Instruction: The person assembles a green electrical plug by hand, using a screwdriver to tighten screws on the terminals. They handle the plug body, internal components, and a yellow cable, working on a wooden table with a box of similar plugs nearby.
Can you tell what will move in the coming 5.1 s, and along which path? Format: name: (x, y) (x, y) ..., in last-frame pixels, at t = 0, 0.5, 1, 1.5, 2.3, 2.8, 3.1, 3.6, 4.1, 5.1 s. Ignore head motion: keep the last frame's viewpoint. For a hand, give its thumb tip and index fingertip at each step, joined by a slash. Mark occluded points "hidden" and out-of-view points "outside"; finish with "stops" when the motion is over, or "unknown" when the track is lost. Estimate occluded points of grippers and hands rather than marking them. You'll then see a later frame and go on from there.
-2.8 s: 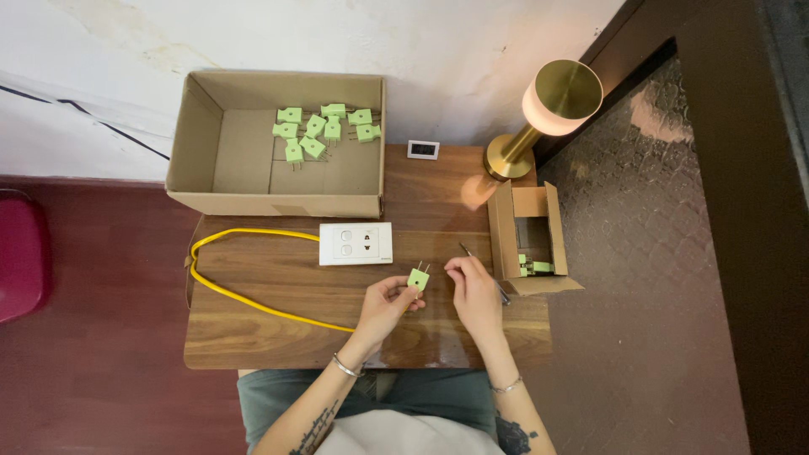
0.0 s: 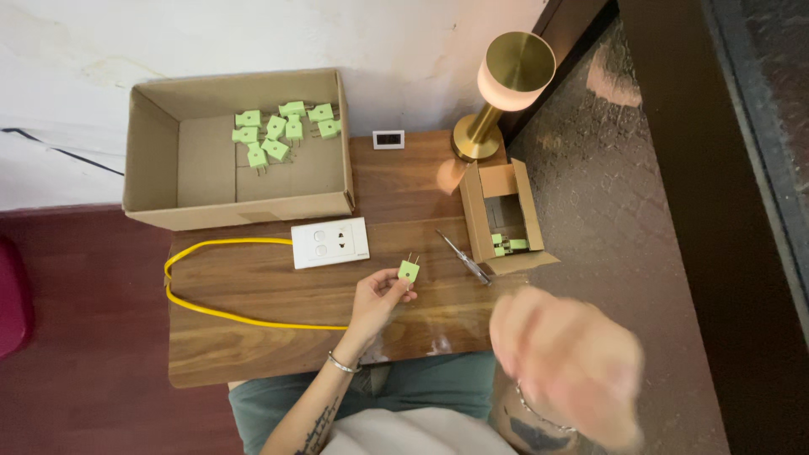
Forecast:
clear-handled tester screwdriver: (466, 260) (466, 260) (466, 258) (456, 290) (445, 293) (443, 293) (447, 287) stops
right hand: (554, 381)/(539, 398) (475, 286)/(482, 291) (472, 278)/(482, 272) (473, 305)/(474, 297) (463, 301)/(451, 295) (449, 303)/(448, 296) (446, 292)/(457, 295) (442, 300)/(448, 300) (442, 292)/(456, 285) (442, 292)/(445, 289)

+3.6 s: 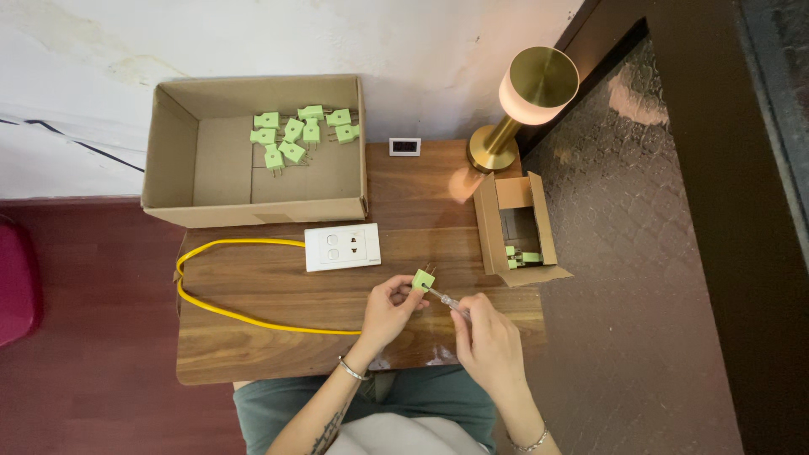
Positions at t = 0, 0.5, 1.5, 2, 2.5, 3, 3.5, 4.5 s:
right hand: (454, 313)/(461, 313) (455, 305)/(468, 299) (455, 305)/(458, 302) (457, 308)/(459, 301) (452, 300)/(465, 306) stops

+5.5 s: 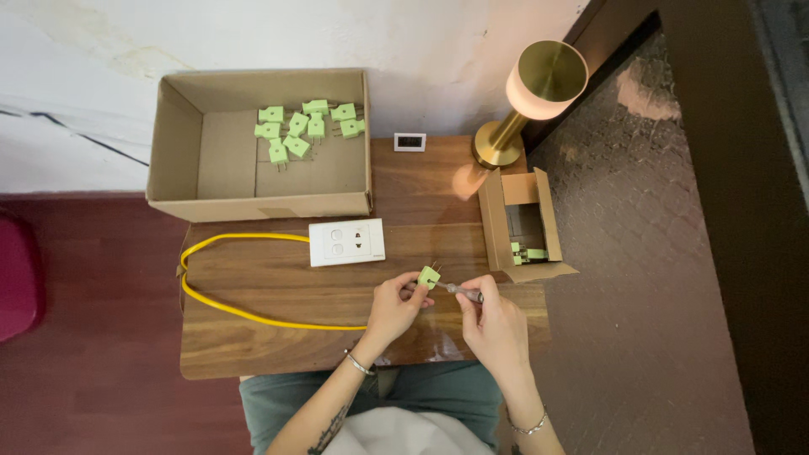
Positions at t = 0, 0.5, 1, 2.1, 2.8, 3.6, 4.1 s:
clear-handled tester screwdriver: (461, 292) (460, 292) (460, 295) (466, 296) (466, 294) (485, 281) (480, 271)
right hand: (459, 296)/(464, 292) (452, 296)/(465, 293) (454, 298)/(462, 297) (466, 298)/(468, 297) (461, 291)/(471, 300) (480, 293)/(490, 298) (472, 287)/(478, 288)

